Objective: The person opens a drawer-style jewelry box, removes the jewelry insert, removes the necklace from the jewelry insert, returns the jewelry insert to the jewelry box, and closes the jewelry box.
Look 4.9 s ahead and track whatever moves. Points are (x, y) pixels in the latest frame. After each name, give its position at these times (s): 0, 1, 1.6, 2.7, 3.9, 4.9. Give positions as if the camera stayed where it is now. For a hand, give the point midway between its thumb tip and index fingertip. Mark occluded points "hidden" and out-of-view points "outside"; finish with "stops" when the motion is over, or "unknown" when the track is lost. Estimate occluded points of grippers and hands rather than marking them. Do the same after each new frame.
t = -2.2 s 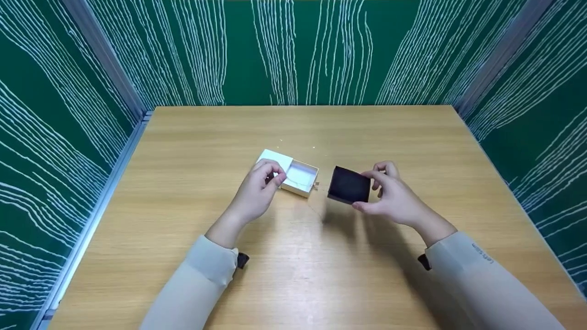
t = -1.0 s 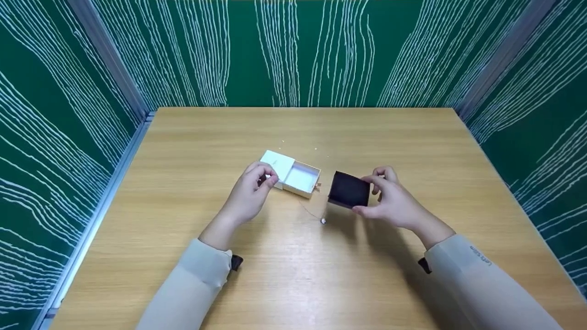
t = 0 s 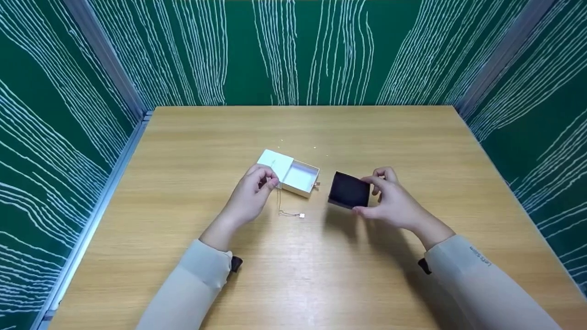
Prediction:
black square jewelry insert: (349, 191) (350, 191) (347, 186) (341, 182) (339, 182) (328, 176)
left hand: (290, 181) (299, 196) (300, 201) (301, 208) (281, 168) (278, 168)
right hand: (367, 193) (368, 193) (365, 189) (359, 184) (357, 184) (345, 178)

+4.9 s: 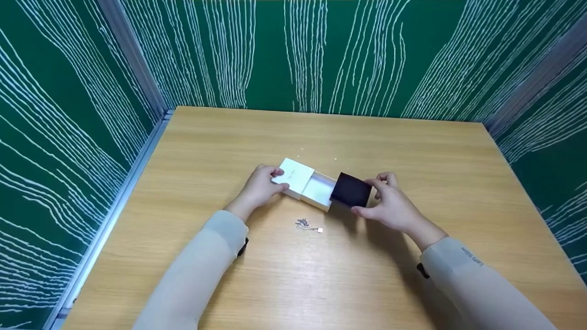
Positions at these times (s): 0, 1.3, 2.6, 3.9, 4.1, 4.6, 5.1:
black square jewelry insert: (350, 191) (332, 189) (321, 187) (320, 189) (320, 189) (319, 188) (315, 186)
right hand: (368, 195) (352, 192) (338, 185) (343, 192) (346, 193) (341, 191) (331, 187)

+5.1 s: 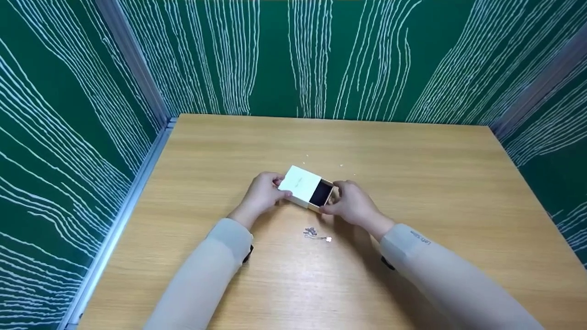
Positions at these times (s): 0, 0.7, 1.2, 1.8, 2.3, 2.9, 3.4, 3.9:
left hand: (300, 185) (300, 185) (300, 185) (300, 184) (299, 184) (300, 184) (307, 186) (314, 188)
right hand: (338, 194) (328, 191) (324, 190) (329, 190) (326, 191) (329, 192) (343, 194) (342, 193)

